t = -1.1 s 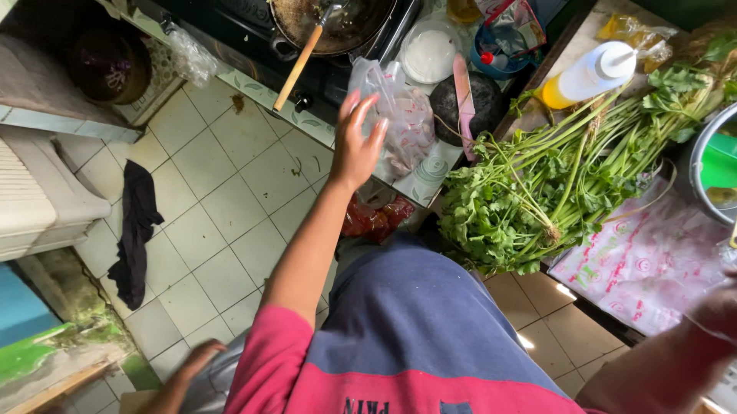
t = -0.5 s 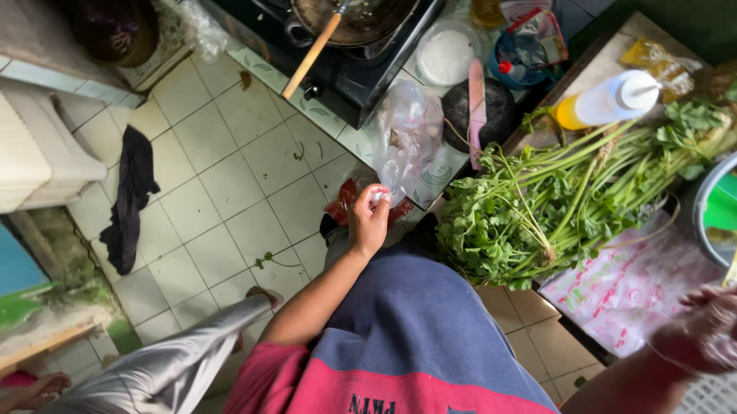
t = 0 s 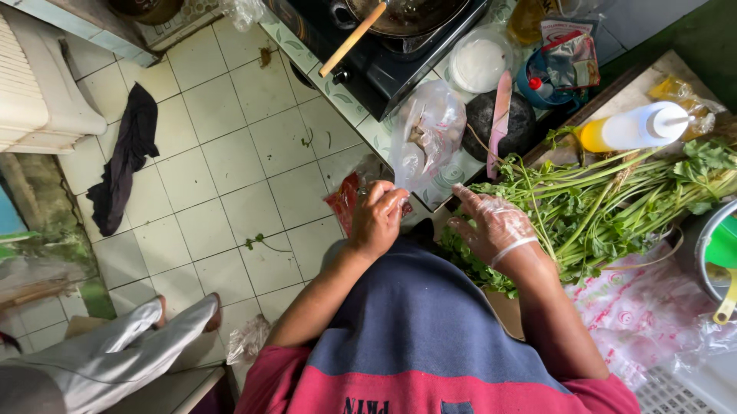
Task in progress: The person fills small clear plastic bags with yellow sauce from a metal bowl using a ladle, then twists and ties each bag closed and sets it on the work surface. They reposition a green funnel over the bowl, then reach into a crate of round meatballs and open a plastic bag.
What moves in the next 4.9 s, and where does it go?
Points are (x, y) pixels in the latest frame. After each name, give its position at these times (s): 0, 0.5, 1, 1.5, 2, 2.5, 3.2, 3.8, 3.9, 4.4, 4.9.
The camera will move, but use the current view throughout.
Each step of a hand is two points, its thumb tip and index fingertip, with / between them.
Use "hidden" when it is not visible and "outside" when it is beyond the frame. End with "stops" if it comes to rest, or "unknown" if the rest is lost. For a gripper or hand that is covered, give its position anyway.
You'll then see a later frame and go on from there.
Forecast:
left hand: (403, 202)/(406, 191) (368, 263)/(364, 236) (384, 346)/(385, 321) (418, 316)/(414, 275) outside outside outside outside outside outside outside
right hand: (455, 225)/(459, 187) (502, 272)/(507, 254) outside outside outside outside outside outside outside outside outside

